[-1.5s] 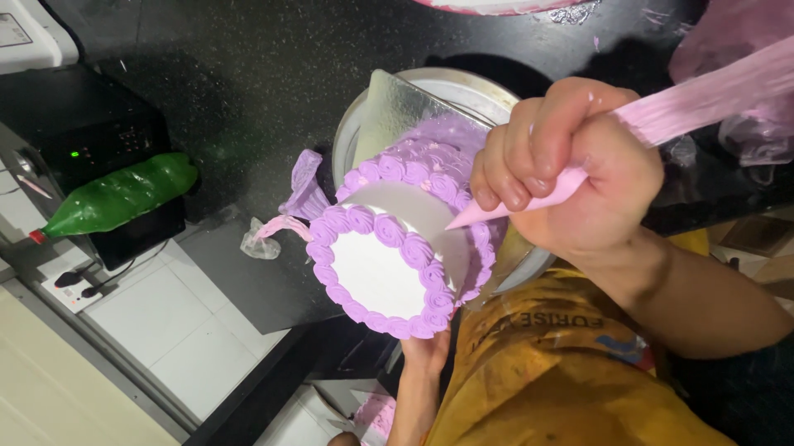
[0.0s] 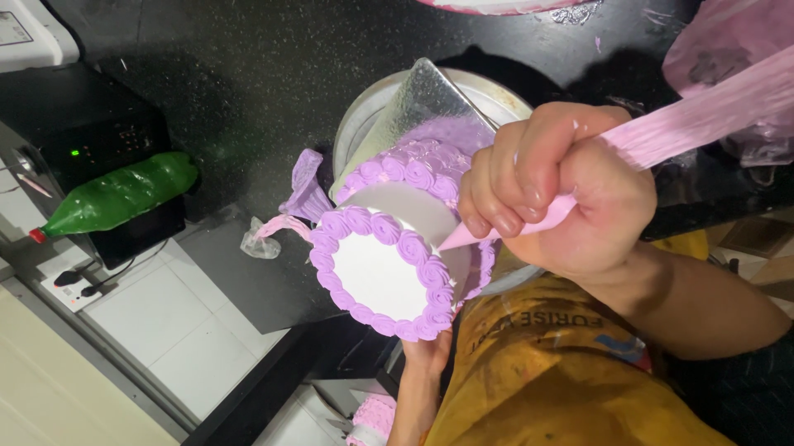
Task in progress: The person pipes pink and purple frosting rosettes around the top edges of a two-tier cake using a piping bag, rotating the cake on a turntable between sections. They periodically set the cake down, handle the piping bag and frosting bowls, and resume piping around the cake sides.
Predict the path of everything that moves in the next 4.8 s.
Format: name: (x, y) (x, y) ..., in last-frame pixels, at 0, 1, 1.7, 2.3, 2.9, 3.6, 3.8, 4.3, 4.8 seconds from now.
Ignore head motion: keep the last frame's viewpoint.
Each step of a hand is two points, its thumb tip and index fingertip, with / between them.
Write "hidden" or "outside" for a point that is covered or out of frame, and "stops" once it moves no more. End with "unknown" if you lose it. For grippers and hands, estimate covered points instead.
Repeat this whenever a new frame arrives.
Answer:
long pink piping bag: (633, 144) (626, 124) (631, 144) (626, 123) (619, 122) (637, 135) (637, 141) (632, 127) (623, 129)
left hand: (403, 296)/(421, 272) (413, 298)/(421, 274) (409, 299)/(421, 278) (415, 302)/(423, 282) (410, 304)/(424, 284) (417, 303)/(425, 282) (423, 305)/(430, 283) (415, 304)/(420, 281) (412, 300)/(422, 279)
right hand: (555, 172)/(555, 203) (551, 140)/(553, 184) (554, 171)/(556, 200) (554, 140)/(554, 181) (546, 145)/(548, 180) (555, 168)/(557, 207) (551, 172)/(557, 213) (552, 146)/(552, 189) (544, 154)/(546, 191)

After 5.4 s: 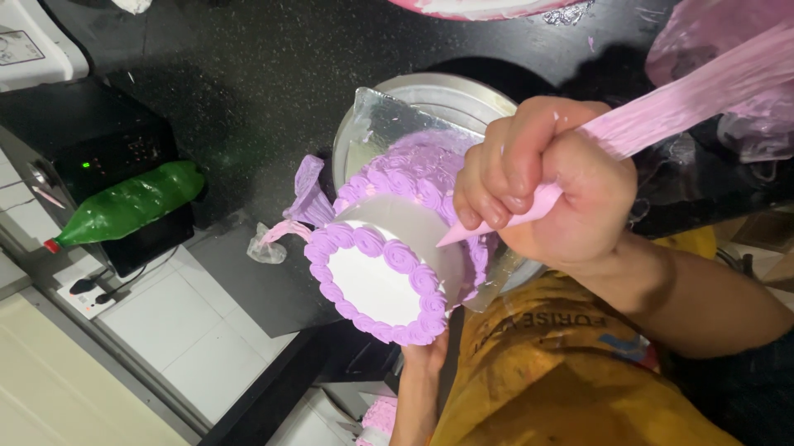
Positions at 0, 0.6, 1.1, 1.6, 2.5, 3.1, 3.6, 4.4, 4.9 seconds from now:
long pink piping bag: (614, 134) (602, 149) (599, 128) (597, 128) (602, 139) (604, 129) (595, 129) (594, 147) (703, 116)
left hand: (410, 301)/(416, 279) (418, 304)/(426, 287) (422, 302)/(429, 282) (419, 302)/(426, 283) (416, 302)/(422, 282) (418, 301)/(426, 280) (417, 301)/(426, 281) (425, 306)/(428, 288) (426, 306)/(427, 278)
right hand: (537, 162)/(538, 200) (515, 180)/(525, 221) (520, 150)/(525, 188) (519, 153)/(524, 192) (522, 166)/(524, 209) (528, 153)/(529, 191) (515, 153)/(524, 192) (502, 176)/(516, 220) (567, 163)/(563, 200)

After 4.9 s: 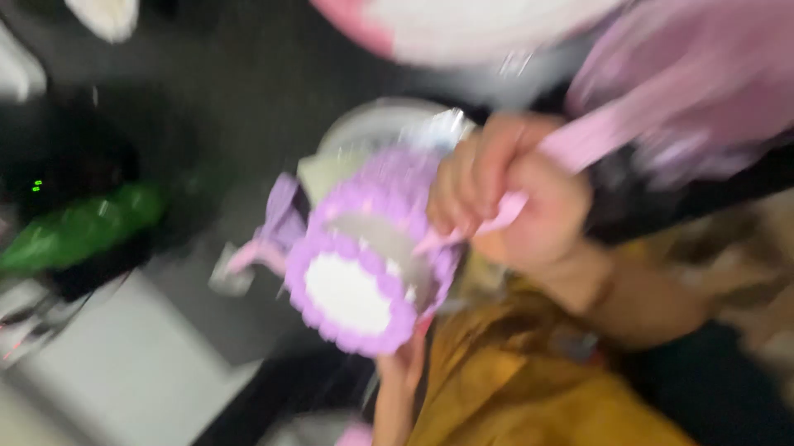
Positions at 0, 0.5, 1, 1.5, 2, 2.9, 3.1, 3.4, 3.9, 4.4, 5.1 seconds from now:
two-tier purple and white cake on a foil board: (372, 245) (381, 232) (391, 217) (379, 209) (368, 214) (382, 200) (379, 189) (433, 182) (464, 221) (323, 368) (272, 333)
long pink piping bag: (583, 139) (707, 146) (569, 148) (541, 140) (512, 156) stops
round metal cake turntable: (407, 204) (412, 196) (417, 186) (409, 186) (407, 189) (399, 188) stops
right hand: (502, 178)/(501, 208) (602, 214)/(598, 222) (558, 201)/(600, 207) (528, 158)/(542, 137) (561, 161)/(562, 129) (525, 155)/(521, 153) (519, 145)/(515, 139) (576, 127)/(565, 121) (586, 152)/(537, 121) (358, 334)/(338, 316) (314, 313)/(306, 304)

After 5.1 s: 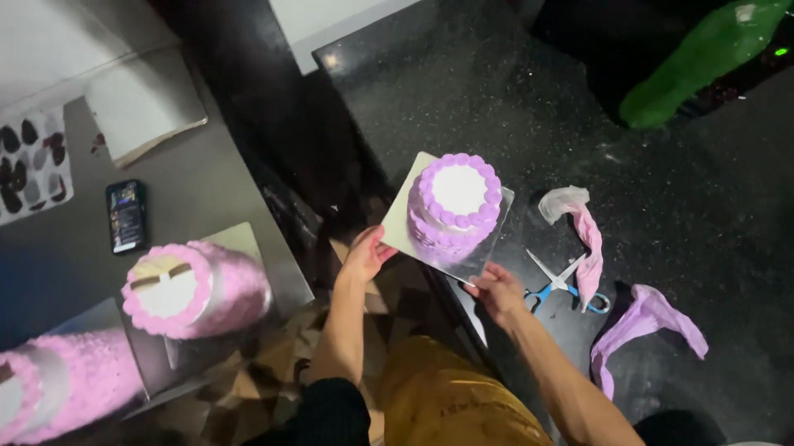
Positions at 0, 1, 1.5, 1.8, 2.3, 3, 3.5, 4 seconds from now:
two-tier purple and white cake on a foil board: (450, 211) (458, 181) (469, 175) stops
left hand: (382, 227)/(386, 224) (390, 172)/(386, 187) (409, 266)/(411, 275) (459, 366)/(455, 369) outside outside outside outside
right hand: (477, 279)/(478, 261) (470, 325)/(465, 318) (510, 388)/(507, 377) outside outside outside outside unknown

